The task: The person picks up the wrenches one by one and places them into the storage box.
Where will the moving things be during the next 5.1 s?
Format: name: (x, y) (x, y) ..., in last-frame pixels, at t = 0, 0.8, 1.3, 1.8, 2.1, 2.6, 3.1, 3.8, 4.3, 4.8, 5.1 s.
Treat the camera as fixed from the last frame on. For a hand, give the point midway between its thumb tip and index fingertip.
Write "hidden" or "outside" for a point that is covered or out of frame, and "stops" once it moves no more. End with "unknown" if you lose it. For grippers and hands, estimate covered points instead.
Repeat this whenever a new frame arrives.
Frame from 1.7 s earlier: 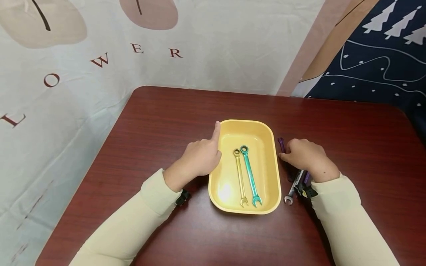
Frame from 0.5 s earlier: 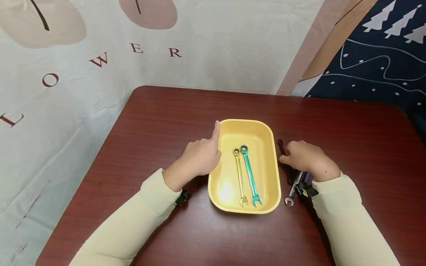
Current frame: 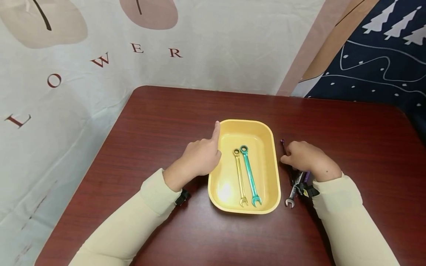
small purple ratchet wrench: (287, 161) (287, 158) (284, 149) (280, 145) (276, 147) (263, 153) (256, 156) (246, 164) (238, 169) (234, 173) (234, 174)
right hand: (283, 162) (283, 157) (280, 149) (278, 146) (273, 147) (261, 152) (255, 156) (243, 164) (234, 172) (229, 176) (229, 176)

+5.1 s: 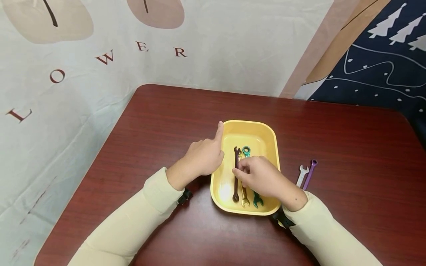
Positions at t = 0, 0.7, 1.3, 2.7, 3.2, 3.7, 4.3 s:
right hand: (231, 177) (230, 180) (231, 185) (235, 186) (234, 185) (232, 183) (236, 176)

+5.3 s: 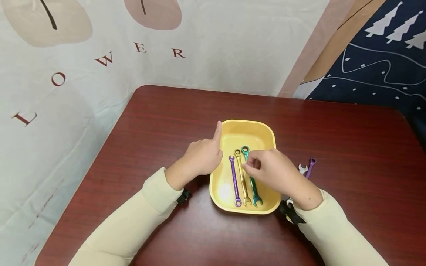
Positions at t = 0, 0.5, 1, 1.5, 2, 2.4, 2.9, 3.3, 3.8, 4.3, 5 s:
right hand: (241, 170) (245, 167) (248, 165) (254, 161) (259, 156) (265, 155) (280, 155) (288, 158) (293, 164) (297, 171) (295, 177)

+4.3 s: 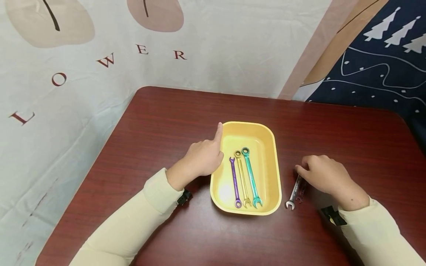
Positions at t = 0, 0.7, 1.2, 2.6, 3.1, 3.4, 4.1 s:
right hand: (297, 173) (296, 178) (294, 176) (288, 181) stops

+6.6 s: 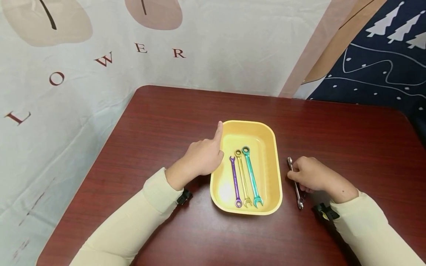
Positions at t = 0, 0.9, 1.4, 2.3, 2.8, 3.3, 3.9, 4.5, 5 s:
silver open-ended wrench: (295, 183) (294, 181) (293, 176) (291, 172) (287, 171) (281, 171) (276, 172) (274, 171) (271, 172)
right hand: (289, 178) (288, 176) (287, 171) (286, 167) (282, 166) (275, 165) (270, 166) stops

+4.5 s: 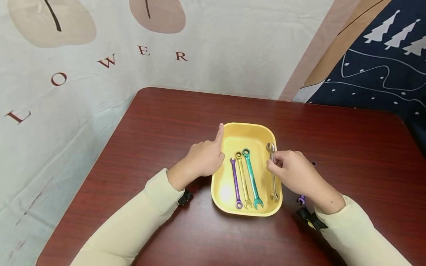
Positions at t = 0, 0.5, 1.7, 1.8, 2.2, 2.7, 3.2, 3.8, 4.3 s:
silver open-ended wrench: (273, 172) (271, 173) (266, 174) (265, 174) (261, 171) (259, 173) (258, 178) stops
right hand: (269, 167) (267, 169) (260, 171) (260, 171) (257, 169) (255, 170) (253, 174) (254, 175) (253, 170)

